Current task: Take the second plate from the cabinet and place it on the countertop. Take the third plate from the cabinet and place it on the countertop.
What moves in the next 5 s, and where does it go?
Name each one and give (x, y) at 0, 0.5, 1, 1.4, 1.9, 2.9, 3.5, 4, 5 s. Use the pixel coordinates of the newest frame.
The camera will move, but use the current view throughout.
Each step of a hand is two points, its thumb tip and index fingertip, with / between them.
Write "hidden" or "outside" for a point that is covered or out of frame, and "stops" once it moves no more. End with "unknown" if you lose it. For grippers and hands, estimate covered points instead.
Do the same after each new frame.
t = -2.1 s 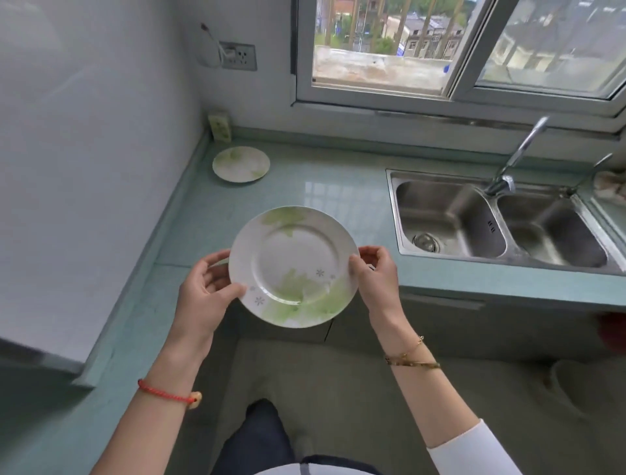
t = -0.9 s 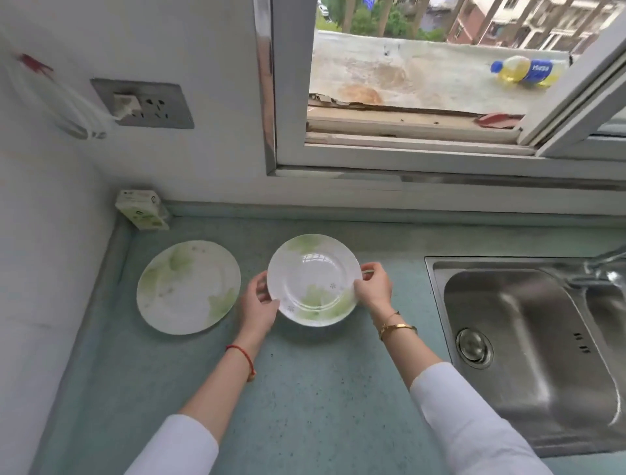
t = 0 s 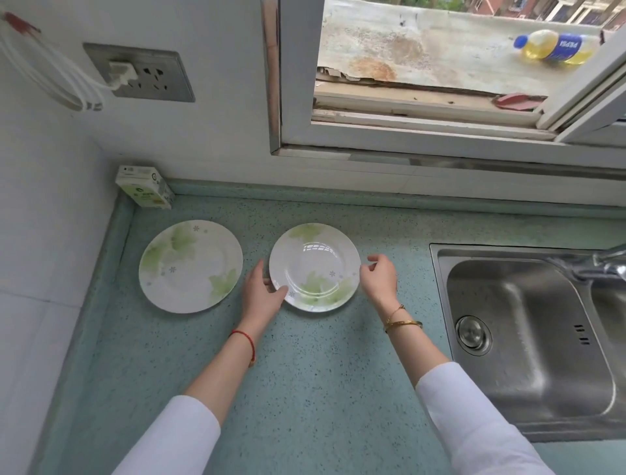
left hand: (286, 287)/(260, 259) (235, 357)/(225, 327) outside unknown
right hand: (366, 267)/(369, 259) (338, 315)/(328, 308) outside outside unknown

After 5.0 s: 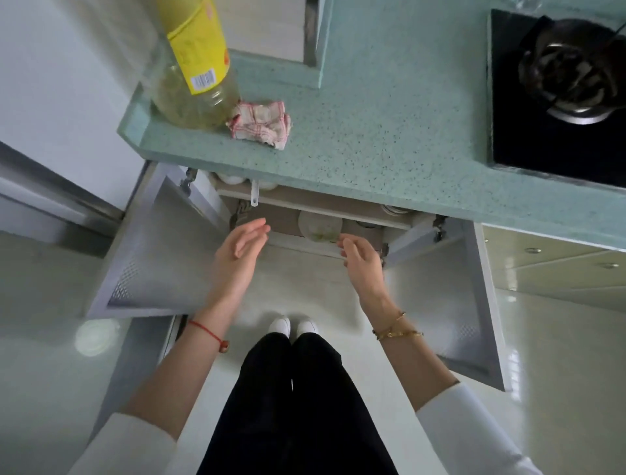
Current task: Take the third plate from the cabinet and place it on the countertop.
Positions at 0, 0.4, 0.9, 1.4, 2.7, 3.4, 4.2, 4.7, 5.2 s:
white plate with green leaf pattern: (320, 226) (320, 226) (318, 227) (319, 226) (304, 258) (369, 270) outside outside outside
left hand: (266, 234)/(268, 222) (289, 227)/(290, 221) (299, 224)/(294, 216) (302, 224)/(301, 217) (276, 263)/(275, 251) (301, 251)/(306, 221) outside outside outside
right hand: (346, 241)/(337, 237) (339, 239)/(335, 239) (339, 234)/(334, 235) (340, 229)/(341, 226) (333, 267)/(335, 257) (416, 308)/(425, 289) outside outside outside

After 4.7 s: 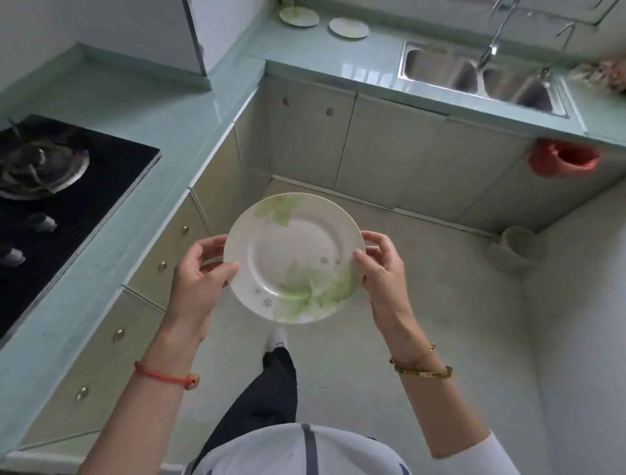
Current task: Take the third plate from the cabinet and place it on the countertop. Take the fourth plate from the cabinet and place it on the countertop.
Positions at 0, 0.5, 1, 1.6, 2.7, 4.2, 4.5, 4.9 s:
white plate with green leaf pattern: (294, 258) (310, 113) (321, 49) (304, 11) (284, 42) (287, 38) (287, 38) hidden
left hand: (235, 265)/(230, 239) (268, 105)/(267, 86) (288, 44)/(286, 28) (280, 8)/outside (265, 37)/(263, 34) (272, 38)/(262, 40) (315, 92)/(306, 90) (388, 199)/(376, 207)
right hand: (356, 254)/(354, 237) (355, 113)/(356, 102) (355, 47)/(355, 39) (331, 6)/(333, 4) (308, 39)/(307, 40) (281, 23)/(276, 25) (281, 65)/(275, 71) (303, 161)/(300, 168)

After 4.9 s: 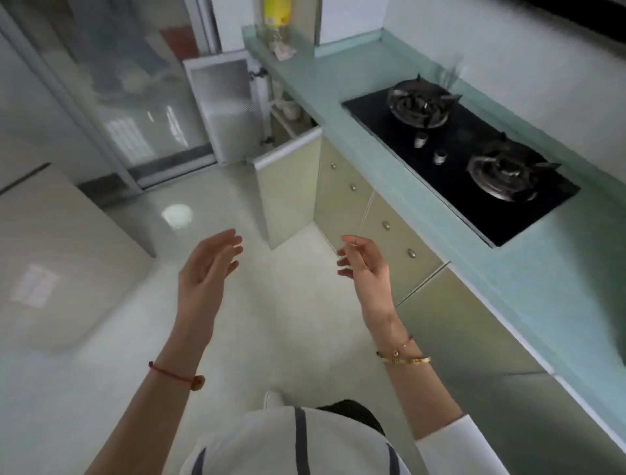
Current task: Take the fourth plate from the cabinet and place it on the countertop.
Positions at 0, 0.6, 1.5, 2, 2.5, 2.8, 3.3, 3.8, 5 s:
white plate with green leaf pattern: hidden hidden hidden (300, 162) (300, 162) (300, 162) (307, 176) (308, 178) (259, 110)
left hand: (231, 252)/(236, 237) (158, 137)/(162, 127) (164, 23)/(168, 22) (216, 39)/(221, 32) (257, 93)/(261, 90) (277, 133)/(280, 132) (297, 169)/(299, 165) (297, 169)/(304, 171) (243, 104)/(254, 96)
right hand: (349, 250)/(343, 242) (254, 132)/(250, 131) (225, 57)/(226, 59) (247, 66)/(249, 68) (279, 115)/(279, 117) (294, 153)/(295, 151) (310, 184)/(312, 187) (314, 188)/(319, 189) (264, 121)/(270, 118)

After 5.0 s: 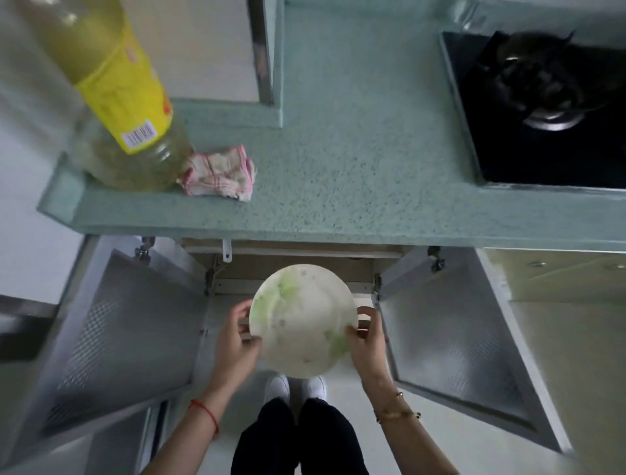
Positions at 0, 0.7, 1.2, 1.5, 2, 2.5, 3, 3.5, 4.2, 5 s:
white plate with green leaf pattern: (303, 320) (559, 363) outside hidden outside outside outside outside outside outside
left hand: (257, 344)/(256, 307) (432, 337)/(491, 259) outside unknown
right hand: (350, 331)/(354, 314) outside unknown

